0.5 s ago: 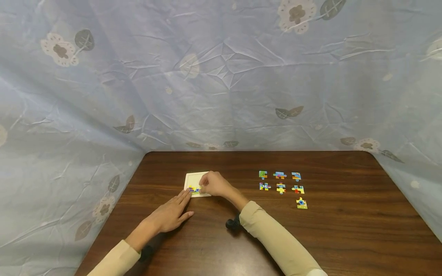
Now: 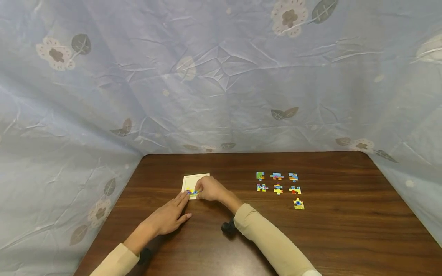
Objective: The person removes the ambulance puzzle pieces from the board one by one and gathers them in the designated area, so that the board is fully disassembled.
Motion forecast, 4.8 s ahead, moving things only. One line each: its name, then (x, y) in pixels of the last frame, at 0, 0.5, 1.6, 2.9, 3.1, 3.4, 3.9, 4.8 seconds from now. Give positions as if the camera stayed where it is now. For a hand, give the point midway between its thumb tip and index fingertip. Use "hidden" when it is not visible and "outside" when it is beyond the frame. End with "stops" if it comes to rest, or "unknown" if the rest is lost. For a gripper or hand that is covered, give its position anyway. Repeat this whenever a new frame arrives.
yellow and blue puzzle edge piece: (195, 193) (195, 193) (194, 190) (243, 185) (253, 187) (266, 194) (280, 200) (281, 202)
right hand: (196, 195) (196, 194) (197, 186) (247, 183) (256, 185) (269, 192) (283, 197) (284, 200)

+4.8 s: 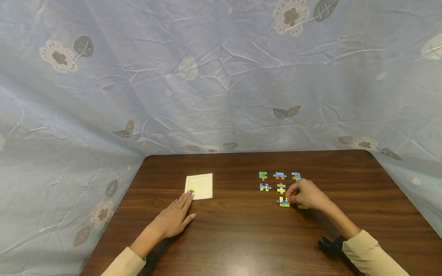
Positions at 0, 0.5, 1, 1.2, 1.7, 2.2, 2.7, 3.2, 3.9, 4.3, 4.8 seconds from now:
right hand: (288, 199) (286, 199) (287, 200) (286, 200) (279, 187) (244, 173) (210, 182) (191, 190) stops

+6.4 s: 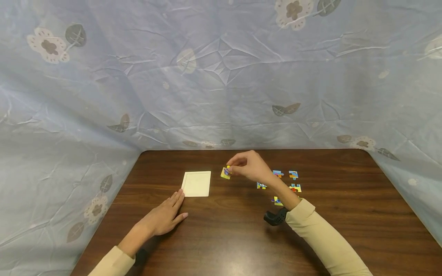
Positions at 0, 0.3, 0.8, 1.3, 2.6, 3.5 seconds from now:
yellow and blue puzzle corner piece: (226, 172) (235, 173) (250, 181) (261, 193) (263, 201) (263, 200)
right hand: (228, 168) (236, 169) (251, 177) (262, 188) (262, 194) unknown

